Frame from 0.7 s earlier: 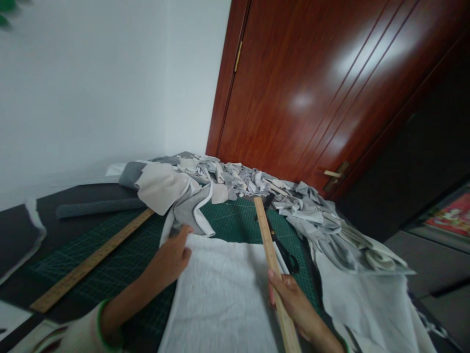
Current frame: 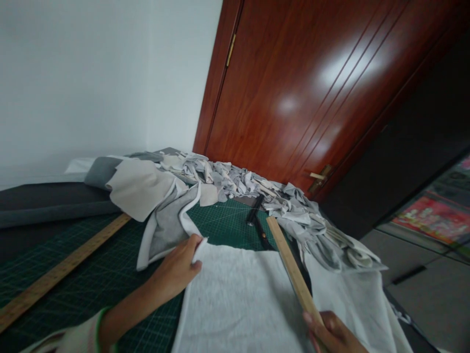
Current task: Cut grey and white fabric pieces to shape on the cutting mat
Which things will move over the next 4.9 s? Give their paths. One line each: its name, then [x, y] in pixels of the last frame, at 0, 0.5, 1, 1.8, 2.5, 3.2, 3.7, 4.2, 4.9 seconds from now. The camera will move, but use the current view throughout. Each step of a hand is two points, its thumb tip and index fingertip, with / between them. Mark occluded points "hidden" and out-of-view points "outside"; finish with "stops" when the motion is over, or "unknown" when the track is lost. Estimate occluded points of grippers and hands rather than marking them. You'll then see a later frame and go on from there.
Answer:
short wooden ruler: [297, 281] [261, 285] [250, 282] [236, 278] [220, 271] [196, 283] [167, 300] [200, 281] [228, 285]
left hand: [196, 259]/[203, 247] [185, 261]/[193, 244] [182, 255]/[192, 243] [180, 254]/[192, 238] [176, 256]/[189, 241] [174, 252]/[184, 245] [175, 253]/[184, 244] [171, 255]/[186, 246] [199, 268]/[207, 268]
right hand: [303, 310]/[317, 348] [275, 320]/[292, 328] unknown

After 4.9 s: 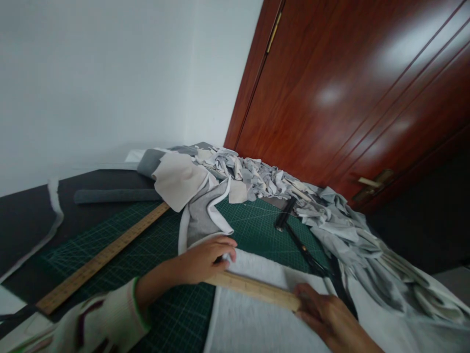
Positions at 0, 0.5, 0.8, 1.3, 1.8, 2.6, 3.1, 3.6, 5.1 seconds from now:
short wooden ruler: [253, 288] [272, 288] [269, 278] [257, 266] [246, 271] [265, 279] [258, 269] [262, 272] [262, 270]
left hand: [227, 265]/[235, 267] [218, 263]/[226, 267] [222, 273]/[219, 266] [216, 263]/[229, 245] [241, 298]/[264, 275] [241, 314]/[260, 281] [236, 308]/[251, 271] [235, 310]/[246, 271] [235, 313]/[248, 273]
right hand: [296, 308]/[293, 301] [311, 310]/[308, 305] [308, 303]/[305, 300] [298, 292]/[293, 282] [289, 288]/[283, 280] [305, 292]/[299, 285] [291, 286]/[286, 280] [298, 290]/[294, 283] [294, 287]/[295, 283]

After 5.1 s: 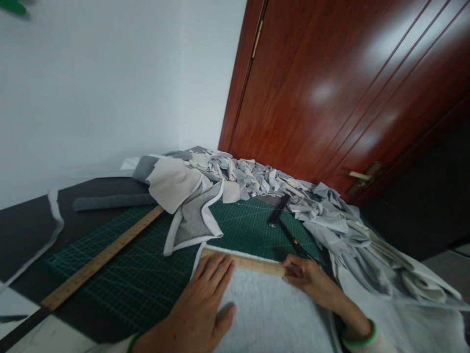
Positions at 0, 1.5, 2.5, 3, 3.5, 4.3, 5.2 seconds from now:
black scissors: [299, 248] [299, 248] [299, 248] [299, 248] [299, 248] hidden [291, 230]
short black ruler: [278, 210] [278, 210] [278, 210] [278, 210] [278, 210] hidden [268, 208]
left hand: [228, 306]/[239, 267] [230, 313]/[238, 270] [233, 308]/[239, 268] [232, 306]/[239, 267] [229, 299]/[239, 267] [229, 296]/[238, 264] [229, 295]/[237, 265]
right hand: [285, 279]/[287, 276] [270, 260]/[271, 259] [299, 278]/[293, 271] [315, 282]/[310, 275] [325, 279]/[312, 274] unknown

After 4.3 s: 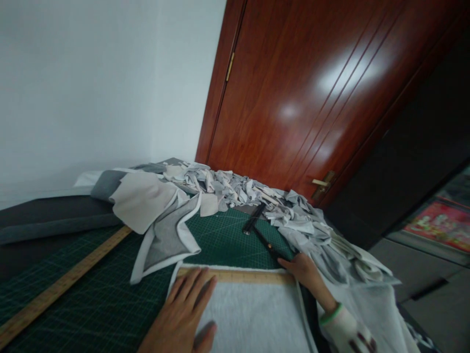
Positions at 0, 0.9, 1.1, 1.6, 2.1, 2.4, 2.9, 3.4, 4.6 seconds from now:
short wooden ruler: [236, 277] [233, 274] [234, 277] [237, 278] [235, 280] [235, 279] [237, 278] [236, 278] [265, 281]
left hand: [208, 318]/[218, 280] [209, 317]/[217, 281] [206, 318]/[216, 282] [206, 323]/[217, 283] [204, 326]/[217, 282] [206, 325]/[217, 281] [209, 322]/[219, 280] [209, 325]/[218, 282] [207, 337]/[216, 291]

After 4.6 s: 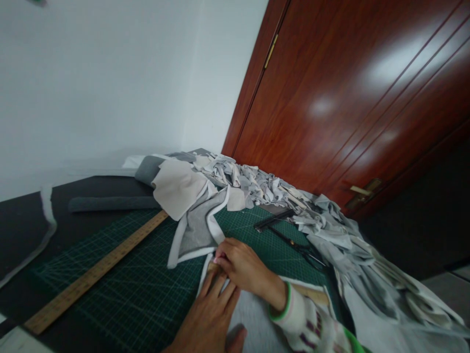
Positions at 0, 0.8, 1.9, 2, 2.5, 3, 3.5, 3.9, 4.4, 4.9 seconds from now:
short wooden ruler: [297, 291] [298, 290] [246, 276] [247, 278] [261, 279] [264, 277] [266, 278] [266, 279] [269, 296] [269, 301]
small pink tailor's chalk: [216, 260] [215, 259] hidden hidden hidden hidden hidden hidden hidden [313, 266]
left hand: [233, 332]/[243, 288] [233, 333]/[240, 289] [232, 325]/[243, 281] [232, 325]/[243, 281] [235, 322]/[247, 280] [242, 318]/[249, 279] [236, 320]/[245, 280] [235, 319]/[246, 281] [228, 318]/[247, 285] [231, 314]/[248, 291]
right hand: [217, 261]/[215, 263] [215, 259]/[214, 261] [240, 264]/[237, 266] [245, 263]/[243, 267] [279, 271]/[274, 274] [307, 278]/[299, 277] [326, 284]/[317, 282] [347, 281]/[340, 283] [316, 273]/[316, 281] [309, 264]/[309, 268]

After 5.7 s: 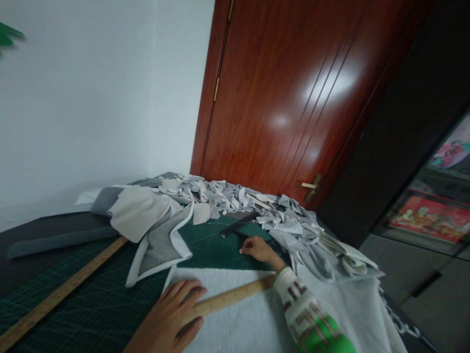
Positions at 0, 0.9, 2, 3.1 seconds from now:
short wooden ruler: [229, 297] [230, 297] [227, 300] [254, 252]
small pink tailor's chalk: [242, 251] [256, 235] stops
left hand: [196, 316]/[209, 292] [198, 317]/[209, 293] [201, 314]/[204, 281] [189, 303]/[192, 278]
right hand: [241, 249]/[243, 250] [262, 232]/[265, 236] [262, 309]/[262, 302] [275, 271]/[276, 271]

